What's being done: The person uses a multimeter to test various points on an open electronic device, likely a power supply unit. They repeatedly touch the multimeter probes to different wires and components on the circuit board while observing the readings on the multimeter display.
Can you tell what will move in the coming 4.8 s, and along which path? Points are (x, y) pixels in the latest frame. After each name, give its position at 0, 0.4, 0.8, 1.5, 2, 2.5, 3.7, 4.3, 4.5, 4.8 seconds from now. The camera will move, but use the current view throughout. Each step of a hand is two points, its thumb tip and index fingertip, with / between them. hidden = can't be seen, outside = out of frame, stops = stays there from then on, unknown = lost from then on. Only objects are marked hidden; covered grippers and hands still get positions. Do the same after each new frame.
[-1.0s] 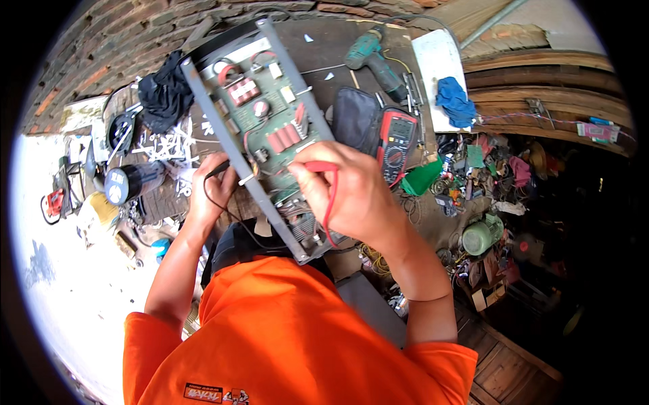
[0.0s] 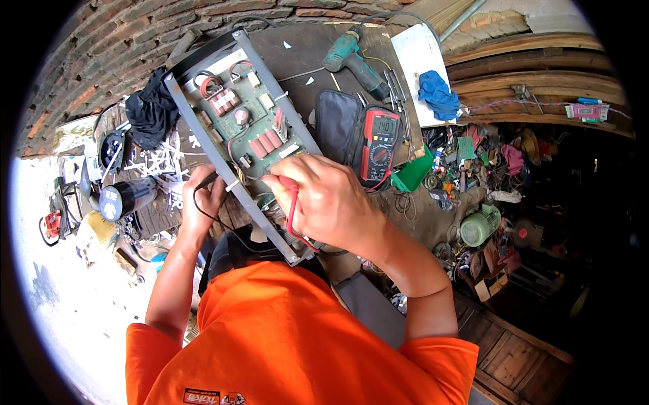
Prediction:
red multimeter probe: (288, 183) (301, 170) (299, 168) (280, 200) (282, 198) (346, 207) (316, 179) (320, 286) (264, 308) (275, 313)
black multimeter probe: (208, 179) (214, 177) (214, 178) (210, 178) (210, 179) (208, 172) (214, 173) (195, 212) (222, 275) (236, 288)
left hand: (218, 180)/(217, 169) (225, 175)/(222, 167) (226, 176)/(223, 167) (222, 178)/(219, 168) (221, 178)/(217, 169) (219, 173)/(217, 166) (225, 171)/(222, 162) (207, 211)/(201, 203) (219, 274)/(211, 262) (188, 194)/(198, 186)
right hand: (272, 185)/(280, 177) (287, 173)/(292, 166) (284, 171)/(290, 164) (269, 198)/(272, 187) (270, 197)/(274, 186) (350, 209)/(353, 203) (306, 176)/(311, 174) (335, 279)/(334, 277) (243, 288)/(223, 265) (237, 298)/(243, 279)

